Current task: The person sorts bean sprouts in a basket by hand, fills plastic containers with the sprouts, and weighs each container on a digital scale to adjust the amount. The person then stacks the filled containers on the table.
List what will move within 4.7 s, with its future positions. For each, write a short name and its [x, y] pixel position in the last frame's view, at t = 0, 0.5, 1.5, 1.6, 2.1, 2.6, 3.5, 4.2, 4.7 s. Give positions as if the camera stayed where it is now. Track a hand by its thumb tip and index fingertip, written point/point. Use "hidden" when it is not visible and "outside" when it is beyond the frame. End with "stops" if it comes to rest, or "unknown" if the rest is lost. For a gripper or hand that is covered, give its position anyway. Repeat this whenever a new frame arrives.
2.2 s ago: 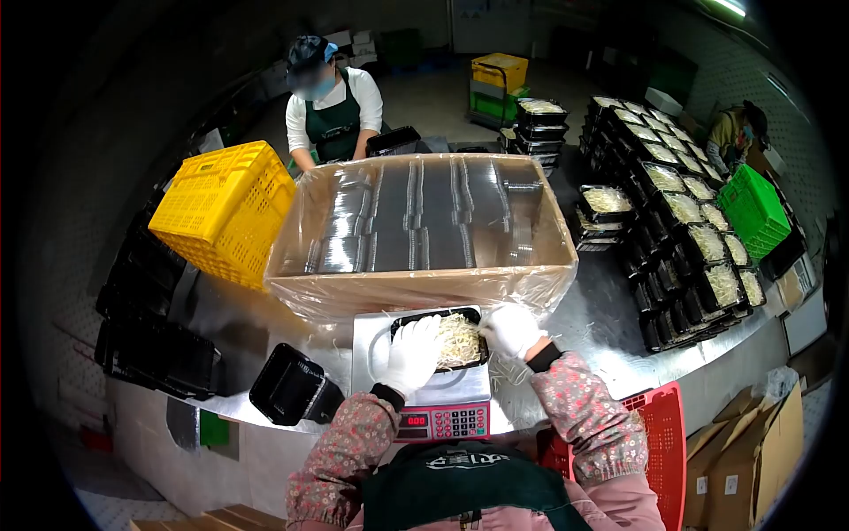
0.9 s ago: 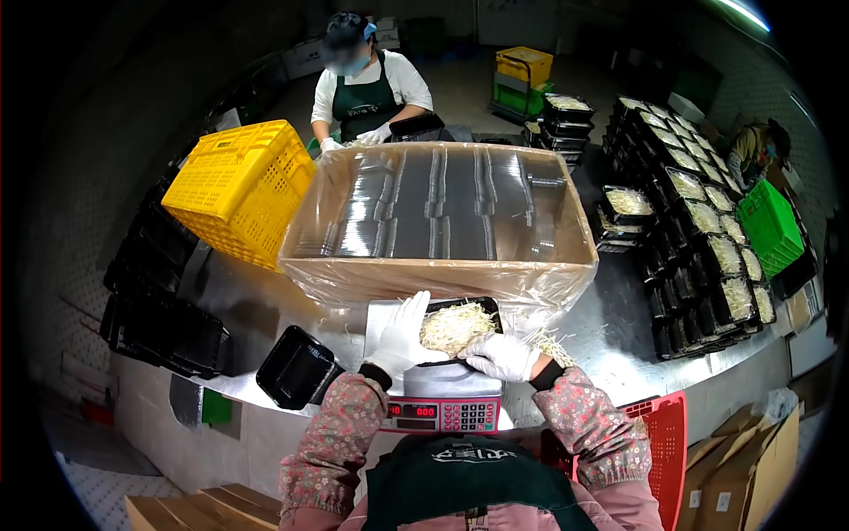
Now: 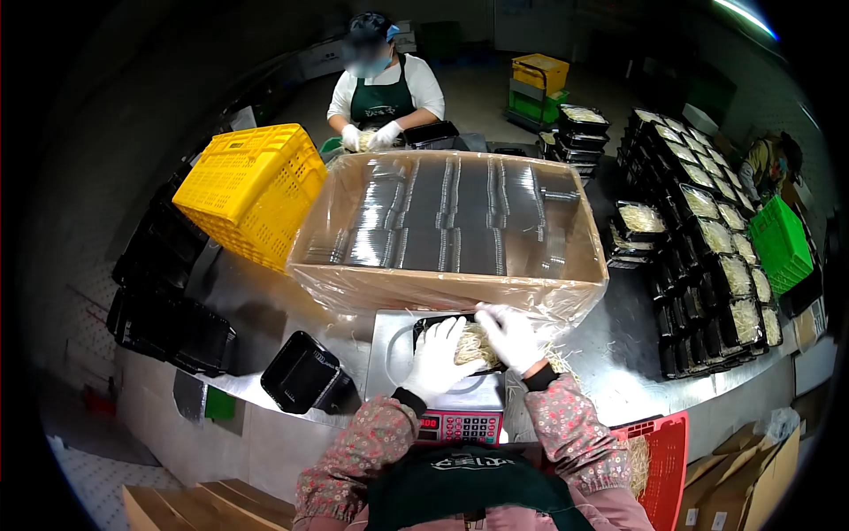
clear plastic lid: hidden hidden hidden hidden [584, 235] [608, 231] [462, 345] stops
left hand: [478, 357]/[461, 318] [430, 338]/[428, 319] [423, 316]/[423, 312] [456, 335]/[453, 315] [475, 349]/[463, 315] [454, 339]/[427, 292] [422, 322]/[425, 321] [423, 368]/[419, 370] [459, 372]/[476, 373]
right hand: [479, 313]/[482, 305] [479, 293]/[476, 284] [544, 249]/[569, 241] [544, 248]/[563, 242] [595, 238]/[597, 230] [627, 230]/[632, 219] [492, 318]/[492, 317] [496, 362]/[507, 361] [419, 337]/[430, 309]

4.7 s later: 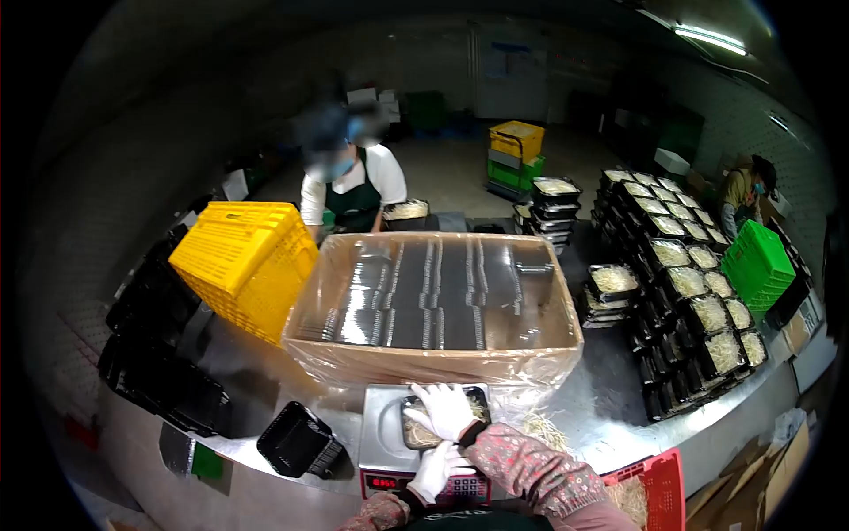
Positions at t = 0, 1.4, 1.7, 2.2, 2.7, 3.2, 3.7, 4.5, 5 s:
black plastic container: [446, 418] [618, 269] stops
clear plastic lid: [446, 416] [619, 265] stops
black plastic container: [293, 439] [293, 439] [293, 439] [293, 439] [290, 434] [260, 399] [558, 426] stops
left hand: [446, 438]/[462, 438] [454, 434]/[461, 438] [457, 434]/[463, 435] [400, 439]/[397, 426] [308, 444]/[298, 445] [275, 411]/[271, 409] [542, 446]/[552, 444] [608, 522]/[624, 491] [613, 506]/[618, 494]
right hand: [407, 408]/[417, 382] [639, 267]/[646, 271] [607, 267]/[613, 257] [617, 260]/[626, 245] [609, 353]/[610, 341] [397, 470]/[390, 440] [502, 507]/[514, 490] outside outside

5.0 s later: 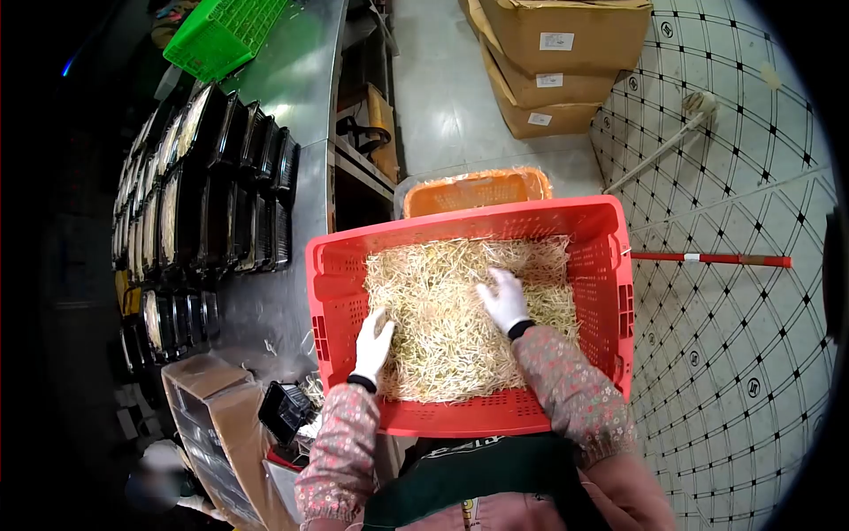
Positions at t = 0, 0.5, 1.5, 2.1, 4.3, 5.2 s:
black plastic container: [283, 412] [283, 412] [283, 412] [283, 412] [271, 368] [266, 375]
handful of bean sprouts: hidden hidden hidden [453, 330] [266, 378] [266, 378]
left hand: [391, 321]/[382, 304] [397, 373]/[388, 353] [399, 382]/[408, 358] [263, 426]/[243, 426] [273, 403]/[271, 399] [506, 357]/[500, 339]
right hand: [479, 284]/[491, 263] [421, 328]/[417, 317] [484, 340]/[483, 319] [447, 367]/[447, 312] [519, 296]/[516, 282] [524, 253]/[539, 235]

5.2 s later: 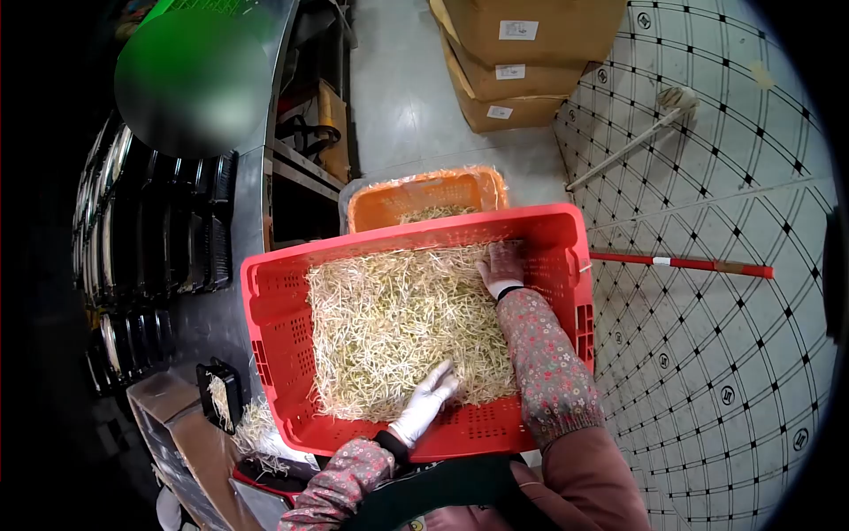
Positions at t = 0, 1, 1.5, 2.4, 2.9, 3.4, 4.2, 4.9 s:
left hand: [453, 379]/[448, 357] [319, 349]/[333, 339] [309, 379]/[306, 370] [330, 375]/[332, 357] [329, 375]/[325, 354] [339, 389]/[337, 366] [330, 305]/[329, 295] [350, 328]/[341, 314]
right hand: [477, 260]/[492, 239] [350, 381]/[354, 333] [420, 263]/[436, 258] [344, 386]/[355, 346] [431, 347]/[432, 332] [397, 383]/[402, 360] [345, 304]/[359, 287] [349, 324]/[358, 300]

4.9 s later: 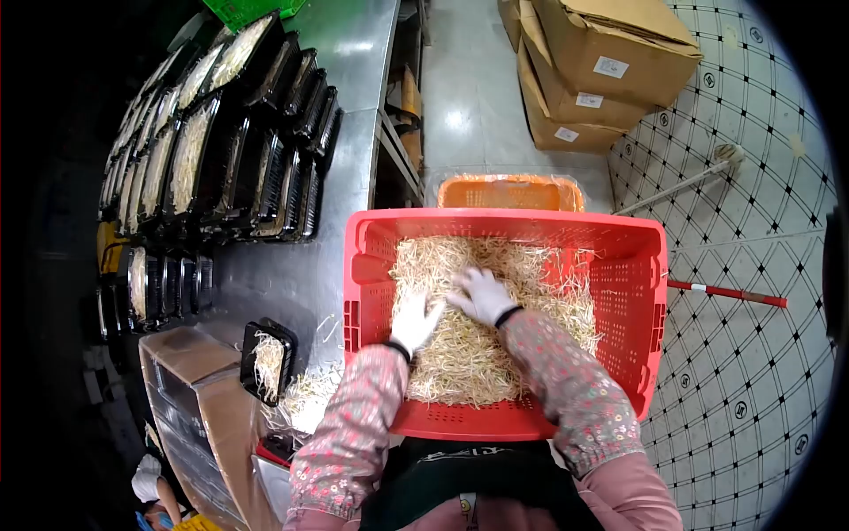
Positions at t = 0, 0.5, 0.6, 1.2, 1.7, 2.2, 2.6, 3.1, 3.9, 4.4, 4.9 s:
black plastic container: hidden hidden hidden hidden hidden hidden hidden outside outside outside [311, 442]
handful of bean sprouts: hidden hidden hidden hidden hidden hidden [456, 338] [475, 312] [458, 311] [379, 377] [294, 474]
left hand: [442, 305]/[429, 291] [439, 372]/[430, 334] [431, 379]/[430, 347] [444, 361]/[463, 300] [437, 352]/[445, 324] [429, 357]/[417, 330] [447, 373]/[435, 351] [333, 493]/[325, 476] outside outside [323, 470]/[314, 471]
right hand: [448, 299]/[454, 278] [490, 341]/[481, 316] [501, 320]/[496, 301] [484, 370]/[486, 301] [526, 307]/[523, 296] [485, 316]/[497, 276] [467, 363]/[475, 309] [480, 327]/[479, 292] [465, 308]/[454, 285] [407, 379]/[378, 345] [289, 468]/[250, 432]

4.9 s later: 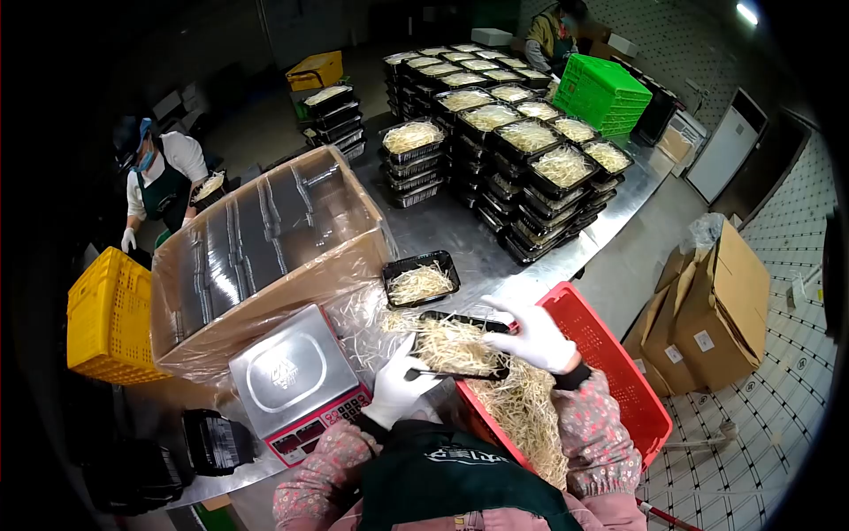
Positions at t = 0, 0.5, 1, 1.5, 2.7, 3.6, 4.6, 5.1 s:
black plastic container: [459, 346] [426, 286] [421, 274] [422, 276] [425, 275] [456, 283] stops
handful of bean sprouts: [455, 346] [422, 286] [419, 273] [423, 275] [432, 274] [452, 278] stops
left hand: [431, 371]/[425, 365] [401, 309]/[394, 305] [395, 303]/[391, 288] [427, 290]/[416, 266] [443, 272]/[448, 262] [555, 453]/[536, 460] [544, 452]/[530, 459] [547, 448]/[536, 450]
right hand: [489, 336]/[491, 294] [512, 333]/[512, 315] [491, 305]/[501, 281] [457, 273]/[459, 276] [609, 413]/[610, 405] [570, 435]/[567, 443] [562, 428]/[558, 442] [559, 419]/[552, 431]

